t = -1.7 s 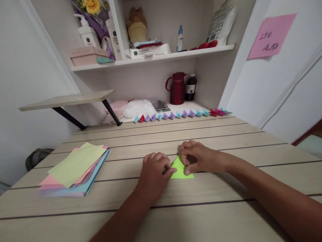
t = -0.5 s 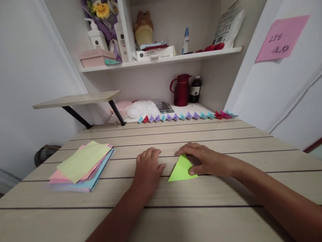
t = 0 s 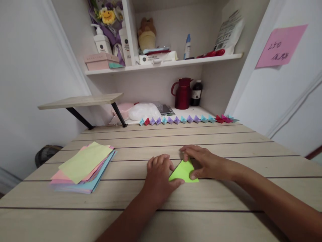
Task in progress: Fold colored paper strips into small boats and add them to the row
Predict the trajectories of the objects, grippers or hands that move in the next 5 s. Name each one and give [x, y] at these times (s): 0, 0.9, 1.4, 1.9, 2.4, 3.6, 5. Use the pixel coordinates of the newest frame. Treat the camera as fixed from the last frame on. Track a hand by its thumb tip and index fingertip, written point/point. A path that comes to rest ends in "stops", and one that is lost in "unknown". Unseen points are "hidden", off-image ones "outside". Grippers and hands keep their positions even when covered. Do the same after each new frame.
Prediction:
lime green folded paper: [184, 173] [186, 152] [187, 149] [192, 139] [187, 152] [180, 157] [181, 156]
left hand: [182, 185]/[174, 172] [170, 156]/[167, 152] [180, 144]/[178, 150] [171, 142]/[174, 151] [181, 150]/[179, 148] [173, 145]/[173, 150] [174, 145]/[180, 146]
right hand: [192, 179]/[186, 164] [181, 154]/[182, 155] [183, 146]/[182, 148] [190, 139]/[189, 141] [182, 149]/[183, 150] [180, 153]/[179, 155] [188, 154]/[179, 144]

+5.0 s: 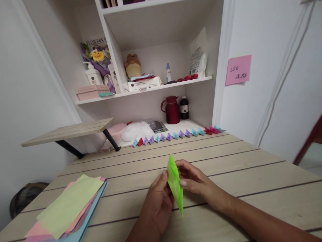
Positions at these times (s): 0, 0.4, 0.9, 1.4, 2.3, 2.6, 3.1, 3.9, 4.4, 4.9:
lime green folded paper: [175, 183] [175, 183] [175, 185] [175, 185] [175, 185] [174, 185] [174, 181] [182, 187] [181, 192] [177, 187]
left hand: [167, 170]/[174, 170] [166, 170]/[173, 170] [167, 169]/[172, 169] [169, 171]/[172, 172] [165, 169]/[171, 171] [167, 169]/[171, 172] [167, 170]/[173, 170] [175, 179]/[174, 181] [171, 181]/[171, 177] [174, 195]/[172, 171]
right hand: [181, 182]/[171, 170] [181, 185]/[171, 169] [180, 182]/[170, 173] [179, 187]/[170, 171] [178, 187]/[170, 171] [178, 186]/[169, 172] [178, 184]/[170, 168] [181, 187]/[181, 184] [187, 191]/[182, 188] [186, 188]/[183, 184]

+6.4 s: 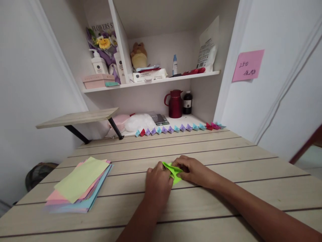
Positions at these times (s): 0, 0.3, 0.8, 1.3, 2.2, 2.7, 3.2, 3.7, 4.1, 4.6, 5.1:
lime green folded paper: [174, 172] [173, 168] [170, 164] [174, 164] [174, 170] [172, 174] [174, 176] [174, 166] [173, 166] [173, 167] [174, 169]
left hand: [170, 177]/[170, 178] [169, 177]/[163, 160] [170, 178]/[160, 165] [176, 179]/[171, 167] [168, 178]/[170, 172] [168, 177]/[165, 171] [169, 180]/[167, 163] [161, 170]/[167, 165] [167, 174]/[167, 166] [165, 173]/[169, 165] [160, 173]/[169, 167]
right hand: [181, 175]/[175, 172] [180, 175]/[179, 175] [182, 172]/[180, 174] [175, 169]/[173, 168] [179, 171]/[172, 172] [178, 172]/[169, 171] [178, 175]/[171, 173] [181, 169]/[176, 165] [175, 167]/[173, 165] [176, 168]/[174, 168] [173, 168]/[171, 164]

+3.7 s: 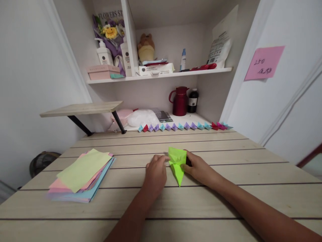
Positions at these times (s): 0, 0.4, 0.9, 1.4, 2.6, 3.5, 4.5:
lime green folded paper: [178, 163] [176, 163] [176, 164] [177, 166] [177, 167] [174, 165] [172, 169]
left hand: [164, 166]/[170, 162] [170, 170]/[170, 163] [168, 169]/[171, 162] [162, 169]/[172, 164] [171, 168]/[171, 163] [168, 168]/[169, 158] [166, 155]/[156, 142]
right hand: [184, 166]/[179, 162] [178, 164]/[176, 162] [179, 165]/[176, 165] [176, 165]/[173, 161] [177, 165]/[173, 163] [178, 166]/[178, 161] [179, 170]/[174, 162]

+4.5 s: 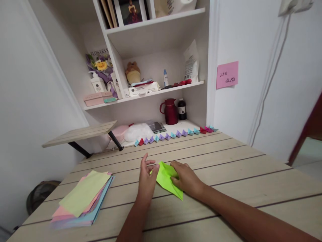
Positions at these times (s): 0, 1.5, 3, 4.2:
lime green folded paper: [168, 179] [173, 186] stops
left hand: [159, 166]/[150, 155] [166, 189]/[170, 172] [171, 201]/[169, 185] [165, 181]/[168, 187]
right hand: [174, 178]/[169, 171] [178, 184]/[173, 182] [185, 196]/[172, 180] [174, 177]/[173, 180]

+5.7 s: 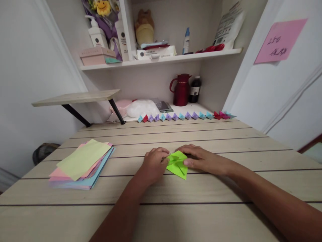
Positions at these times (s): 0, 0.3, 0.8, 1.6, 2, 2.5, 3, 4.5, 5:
lime green folded paper: [178, 165] [178, 167] [177, 166] [178, 167] [177, 167] [178, 168] [175, 166] [183, 171] [182, 168]
left hand: [168, 159]/[173, 164] [168, 159]/[173, 165] [169, 159]/[173, 166] [168, 161]/[175, 164] [169, 160]/[174, 165] [171, 175]/[169, 159] [172, 182]/[168, 160] [171, 166]/[170, 168] [170, 165]/[169, 169]
right hand: [182, 166]/[176, 160] [186, 178]/[171, 155] [182, 165]/[176, 160] [184, 178]/[174, 160] [177, 169]/[175, 161] [178, 164]/[173, 161] [176, 165]/[171, 161] [186, 168]/[187, 165] [186, 160]/[192, 165]

